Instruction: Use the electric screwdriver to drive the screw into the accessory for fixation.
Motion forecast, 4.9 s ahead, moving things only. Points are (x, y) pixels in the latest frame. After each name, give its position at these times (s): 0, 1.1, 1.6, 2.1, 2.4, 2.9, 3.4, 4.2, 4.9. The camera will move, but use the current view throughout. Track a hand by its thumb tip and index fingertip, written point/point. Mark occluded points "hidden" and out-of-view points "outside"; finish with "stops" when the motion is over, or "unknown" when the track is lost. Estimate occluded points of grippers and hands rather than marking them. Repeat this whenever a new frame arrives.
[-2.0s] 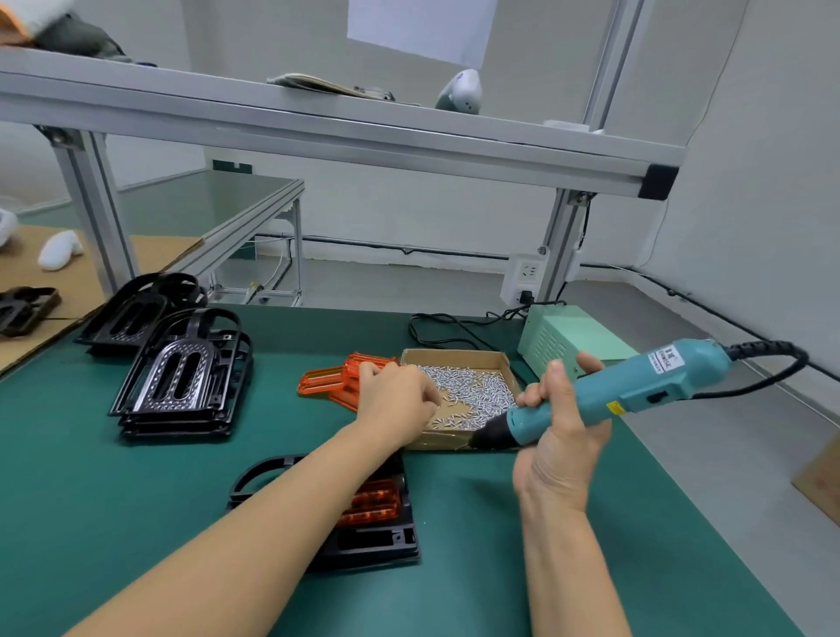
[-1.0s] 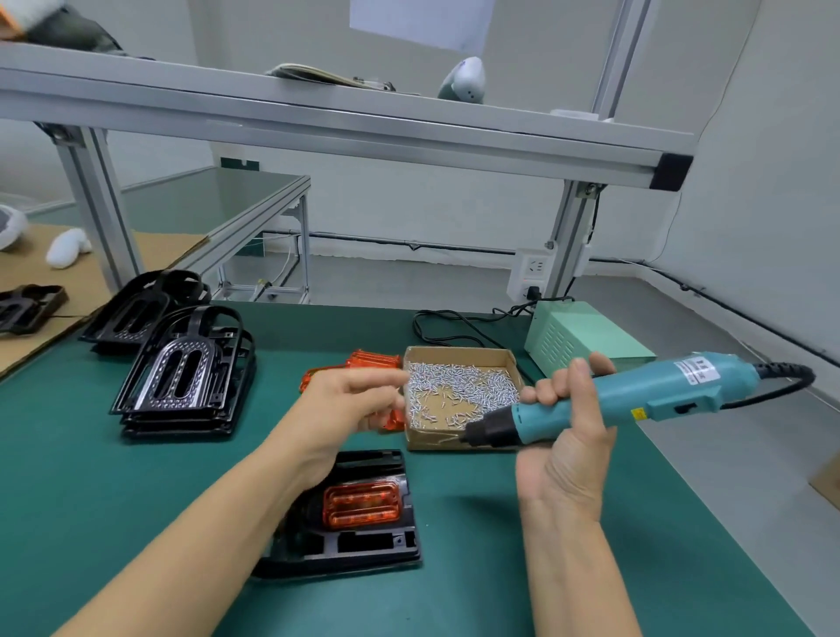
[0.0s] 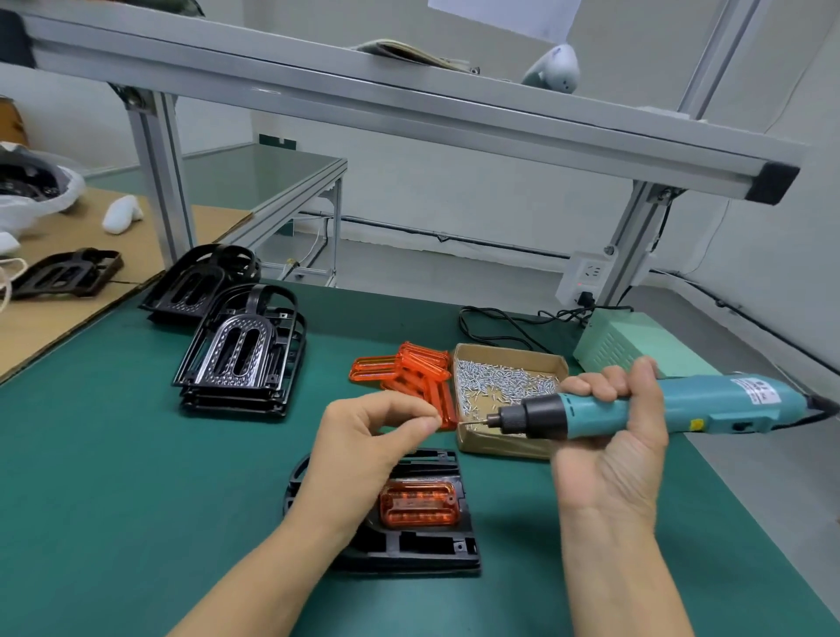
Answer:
teal electric screwdriver: (646, 406) (655, 402) (656, 402) (653, 402) (654, 407) (632, 386) (591, 369) (543, 350) (527, 357)
small silver screw: (442, 423) (448, 435) (448, 434) (449, 435) (447, 429) (448, 470) (453, 499) (445, 499) (437, 506)
left hand: (438, 424)/(443, 417) (446, 448)/(457, 435) (445, 447)/(457, 435) (449, 448)/(458, 438) (453, 449)/(460, 427) (412, 455)/(427, 428) (452, 538)/(454, 515) (447, 534)/(448, 511) (441, 524)/(443, 433)
right hand: (629, 355)/(644, 363) (613, 354)/(634, 350) (614, 354)/(634, 349) (607, 356)/(629, 351) (619, 357)/(638, 361) (566, 357)/(588, 344) (517, 365)/(536, 344) (469, 363)/(485, 336) (460, 369)/(478, 362)

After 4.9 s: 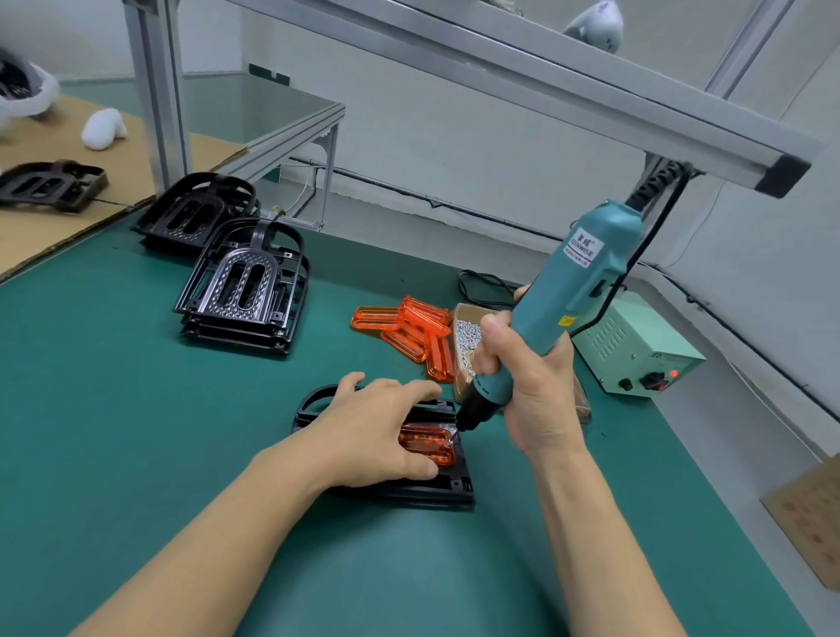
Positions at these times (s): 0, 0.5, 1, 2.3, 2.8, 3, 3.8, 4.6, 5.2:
teal electric screwdriver: (551, 309) (547, 312) (585, 328) (684, 369) (716, 393) (709, 390) (711, 393) (680, 369) (647, 351)
left hand: (440, 463)/(445, 382) (441, 463)/(443, 363) (444, 466)/(446, 369) (477, 373)/(487, 363) (469, 369)/(462, 380) (476, 336)/(454, 365) (488, 354)/(486, 356) (439, 387)/(448, 376) (445, 385)/(445, 381)
right hand: (482, 316)/(504, 310) (465, 330)/(483, 333) (499, 351)/(512, 317) (628, 324)/(660, 327) (666, 341)/(700, 352) (656, 343)/(688, 351) (650, 344)/(684, 352) (618, 325)/(651, 328) (606, 309)/(632, 304)

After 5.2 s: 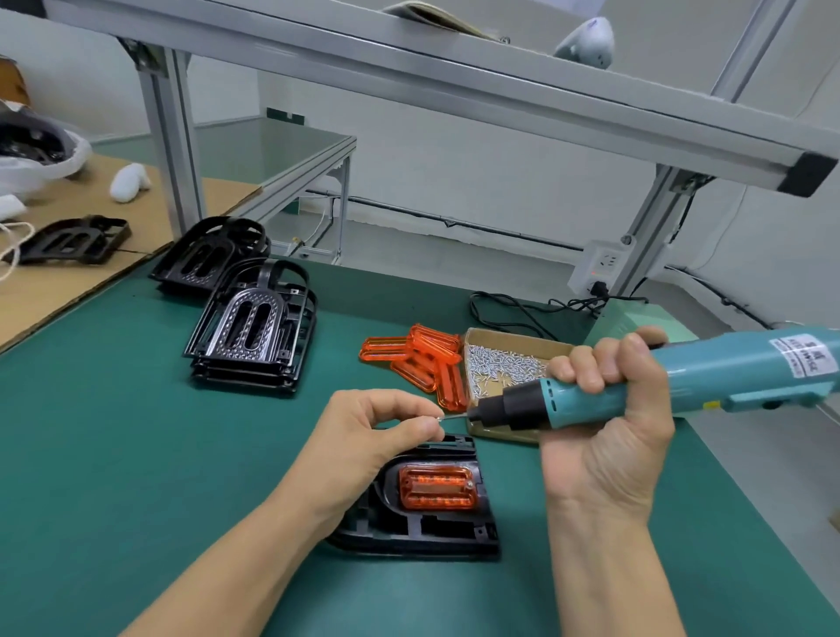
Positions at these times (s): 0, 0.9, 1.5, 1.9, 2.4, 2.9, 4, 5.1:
teal electric screwdriver: (663, 382) (662, 381) (586, 359) (527, 339) (492, 332) (474, 326) (461, 337) (725, 317)
small silver screw: (438, 419) (443, 433) (416, 479) (403, 486) (396, 483) (392, 485) hidden hidden
left hand: (448, 425)/(449, 420) (441, 439)/(448, 440) (389, 435)/(401, 419) (383, 433)/(403, 418) (383, 433)/(403, 418) (383, 432)/(403, 418) (374, 431)/(402, 416) (382, 430)/(411, 419)
right hand: (614, 338)/(642, 332) (599, 346)/(627, 335) (506, 353)/(528, 331) (453, 347)/(472, 327) (430, 343)/(444, 322) (415, 346)/(429, 323) (396, 364)/(422, 358) (667, 266)/(676, 281)

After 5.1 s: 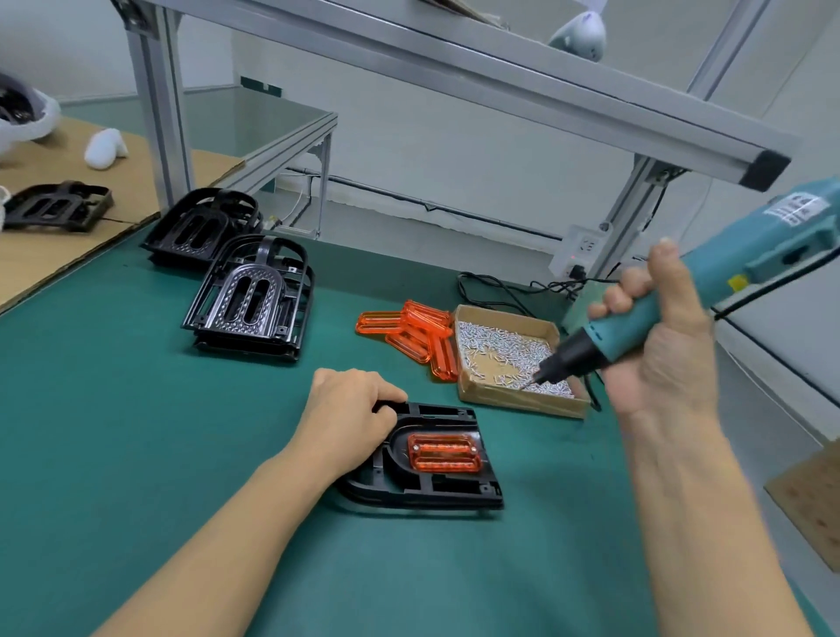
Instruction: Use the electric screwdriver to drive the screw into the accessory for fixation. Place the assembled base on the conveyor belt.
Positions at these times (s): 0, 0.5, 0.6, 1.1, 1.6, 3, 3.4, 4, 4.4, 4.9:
teal electric screwdriver: (696, 285) (685, 449) (677, 464) (663, 485) (663, 487) (660, 473) hidden hidden hidden hidden
black base with orange insert: (417, 457) (415, 454) (414, 455) (415, 457) (416, 457) (407, 456) (319, 401) outside outside outside
left hand: (384, 394)/(410, 385) (382, 395)/(409, 388) (382, 396)/(409, 388) (383, 396)/(411, 387) (382, 397)/(410, 391) (379, 494)/(359, 374) (243, 417)/(181, 340) outside outside outside
right hand: (649, 242)/(656, 256) (654, 415)/(671, 445) (640, 437)/(671, 469) (626, 447)/(672, 479) (623, 445)/(673, 482) (419, 408)/(404, 387) (341, 363)/(335, 344) outside outside outside

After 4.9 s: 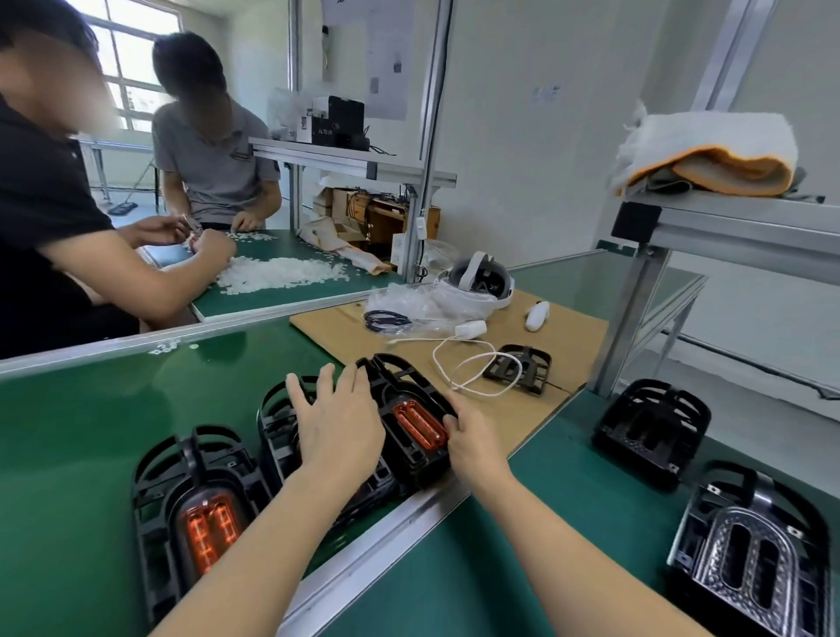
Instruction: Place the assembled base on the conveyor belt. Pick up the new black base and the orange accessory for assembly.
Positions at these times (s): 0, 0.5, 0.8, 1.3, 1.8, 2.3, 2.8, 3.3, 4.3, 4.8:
black plastic base: (753, 554) (753, 554) (753, 554) (753, 554) (753, 554) (753, 554) (753, 554) (789, 561) outside outside
left hand: (367, 392)/(358, 356) (396, 410)/(372, 374) (405, 413)/(383, 376) (418, 417)/(398, 378) (453, 468)/(447, 416) (507, 531)/(534, 488) (709, 550)/(682, 487) (743, 568)/(724, 498) outside outside
right hand: (450, 418)/(427, 398) (434, 419)/(427, 399) (438, 421)/(430, 401) (447, 425)/(455, 395) (449, 447)/(450, 408) (563, 524)/(551, 470) outside outside outside outside

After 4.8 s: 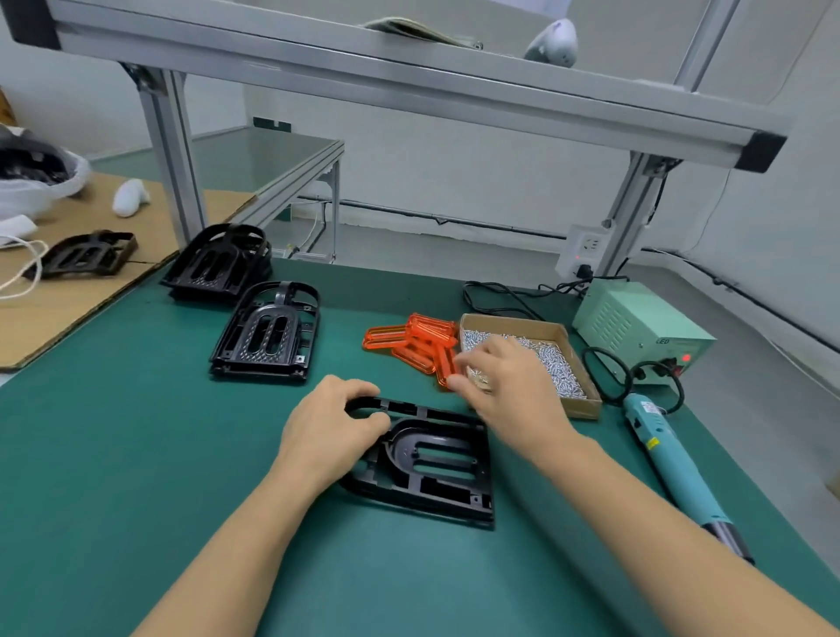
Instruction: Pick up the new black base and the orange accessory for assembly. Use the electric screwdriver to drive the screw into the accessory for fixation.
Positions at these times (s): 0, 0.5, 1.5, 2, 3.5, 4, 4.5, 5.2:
teal electric screwdriver: (682, 473) (682, 473) (682, 473) (682, 473) (713, 468) (760, 362) (728, 356) (694, 339)
orange plastic accessory: (445, 365) (444, 360) (457, 424) (445, 459) stops
left hand: (383, 410)/(382, 384) (384, 390)/(380, 389) (396, 397)/(419, 374) (411, 417)/(435, 406) (444, 402)/(444, 394) (493, 372)/(499, 376) (489, 363)/(494, 370) (487, 402)/(487, 387)
right hand: (448, 374)/(454, 364) (447, 355)/(451, 345) (466, 413)/(456, 411) (445, 439)/(441, 435) (680, 466)/(683, 470) (728, 339)/(718, 334) (691, 337)/(694, 314) (661, 311)/(668, 297)

